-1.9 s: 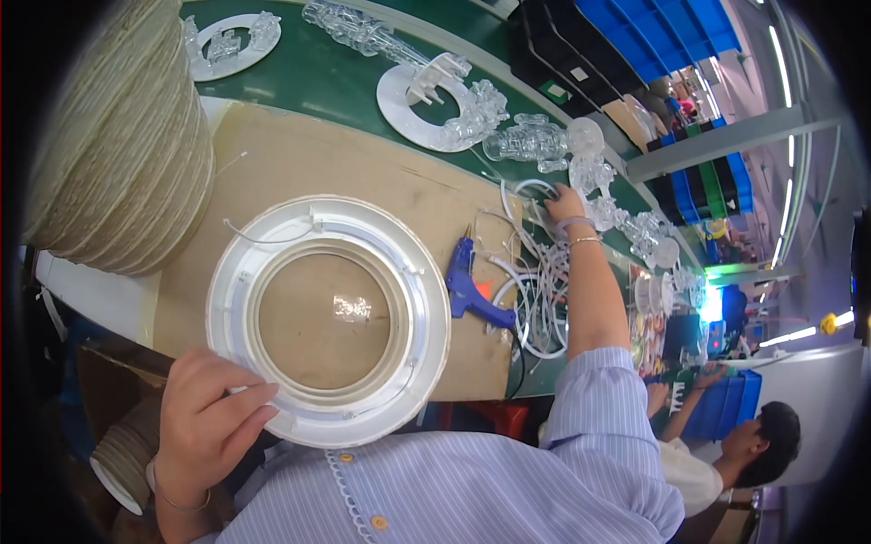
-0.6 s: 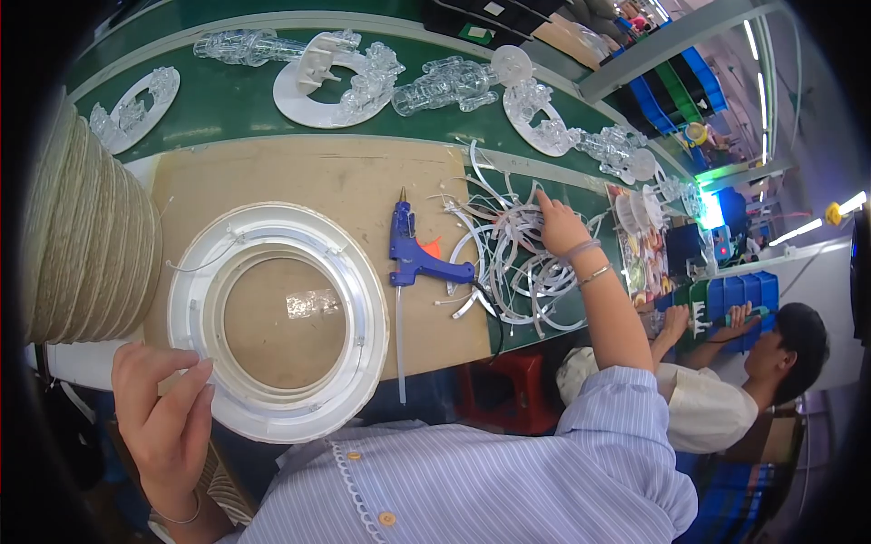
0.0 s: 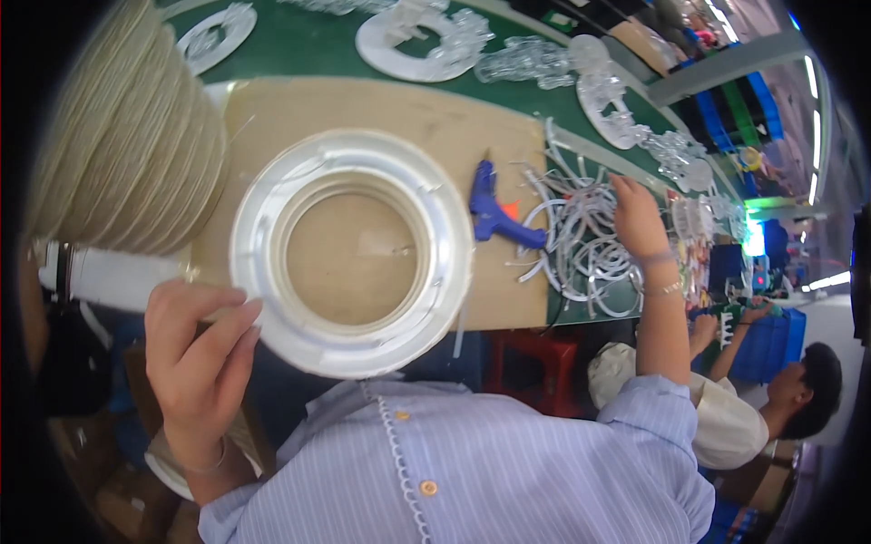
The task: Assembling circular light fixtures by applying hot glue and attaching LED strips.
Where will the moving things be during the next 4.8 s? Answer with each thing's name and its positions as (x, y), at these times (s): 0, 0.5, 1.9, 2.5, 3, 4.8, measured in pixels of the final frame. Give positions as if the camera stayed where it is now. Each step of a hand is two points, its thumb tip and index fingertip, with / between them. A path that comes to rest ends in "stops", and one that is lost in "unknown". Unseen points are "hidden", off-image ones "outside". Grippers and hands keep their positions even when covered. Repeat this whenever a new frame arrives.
blue hot glue gun: (487, 212) (487, 212) (317, 209) (313, 210) (330, 210) (350, 302)
white ring light housing: (352, 254) (336, 268) (347, 263) (352, 264) (359, 264) (379, 267)
left hand: (246, 333)/(245, 306) (239, 314)/(217, 274) (284, 322)/(265, 292) (284, 325)/(265, 296) (284, 323)/(265, 295) (234, 289)/(225, 269)
right hand: (625, 203)/(614, 176) (535, 247)/(528, 199) (379, 224)/(375, 221) (375, 227)/(377, 229) (392, 231)/(392, 232) (426, 331)/(417, 299)

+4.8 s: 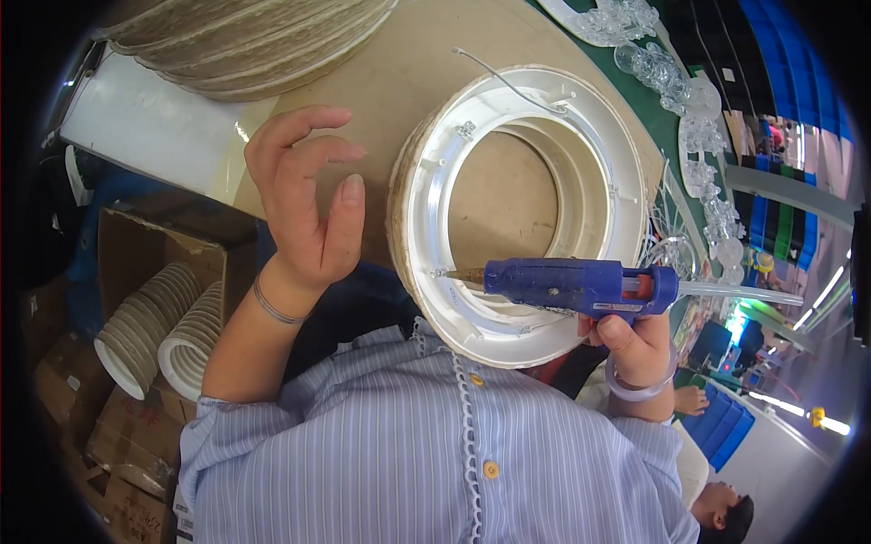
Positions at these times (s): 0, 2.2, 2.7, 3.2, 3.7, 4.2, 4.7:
blue hot glue gun: (578, 286) (618, 343) (624, 339) (625, 340) (660, 354) (661, 336) (661, 331)
left hand: (355, 179)/(354, 146) (355, 171)/(361, 140) (360, 171)/(366, 141) (361, 177)/(369, 142) (368, 184)/(375, 150) (372, 183)/(379, 149) (350, 173)/(358, 139)
right hand: (602, 330)/(583, 289) (636, 371)/(630, 330) (640, 371)/(635, 327) (638, 374)/(634, 331) (655, 397)/(659, 355) (664, 365)/(674, 330) (665, 361)/(679, 327)

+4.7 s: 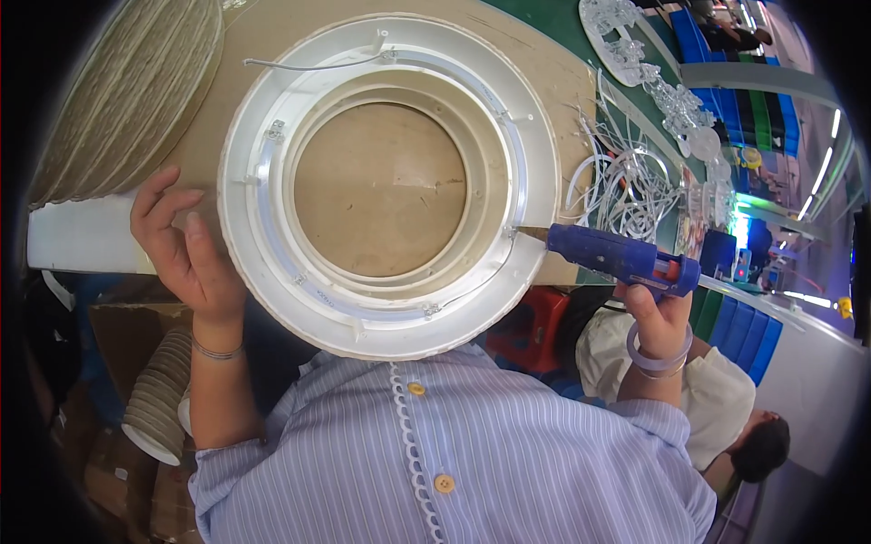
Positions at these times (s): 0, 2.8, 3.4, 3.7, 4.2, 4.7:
blue hot glue gun: (619, 257) (618, 108) (614, 118) (588, 55) (529, 36) (524, 35)
right hand: (633, 293)/(644, 246) (640, 127)/(630, 119) (628, 147)/(628, 123) (609, 91)/(590, 72) (547, 72)/(542, 62) (549, 62)/(537, 65)

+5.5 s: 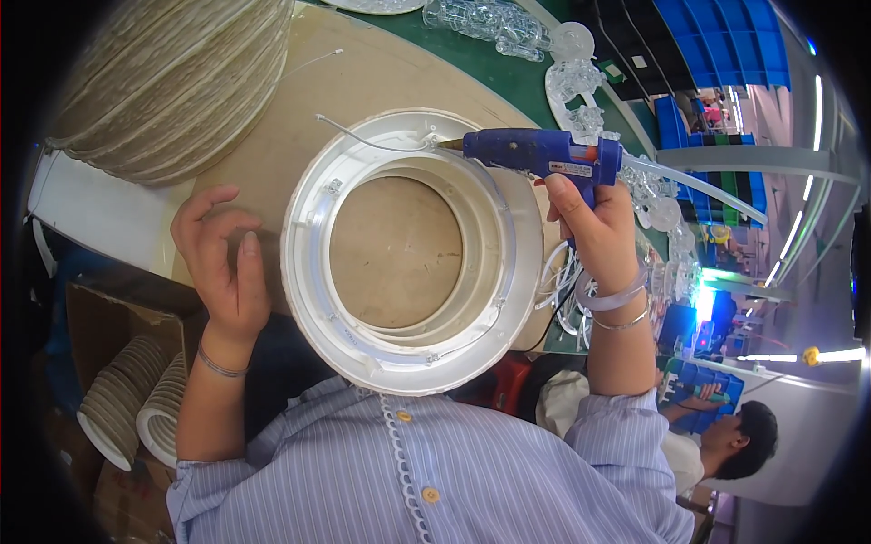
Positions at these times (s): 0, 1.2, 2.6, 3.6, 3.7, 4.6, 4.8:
blue hot glue gun: (542, 154) (598, 215) (534, 236) stops
white ring light housing: (411, 252) (411, 252) (411, 252) (511, 243) (596, 242) hidden hidden
left hand: (247, 237)/(250, 218) (246, 209)/(250, 199) (241, 183)/(247, 181) (306, 224)/(326, 237) (239, 180)/(311, 157) unknown
right hand: (553, 175)/(545, 174) (575, 230)/(586, 207) (536, 292)/(548, 279) (527, 280)/(548, 270) (528, 281)/(549, 271) stops

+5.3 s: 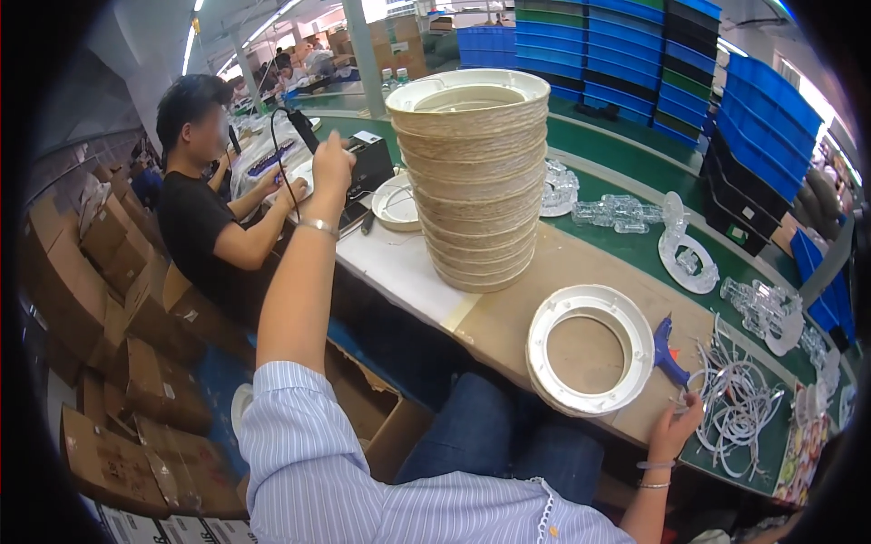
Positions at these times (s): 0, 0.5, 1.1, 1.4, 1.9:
white ring light housing: (399, 203) (405, 201) (383, 143) (370, 81) (470, 51)
left hand: (336, 132)/(349, 144) (411, 235)/(414, 230) (393, 173)/(394, 170) (362, 109)/(359, 98) (443, 83)/(446, 67)

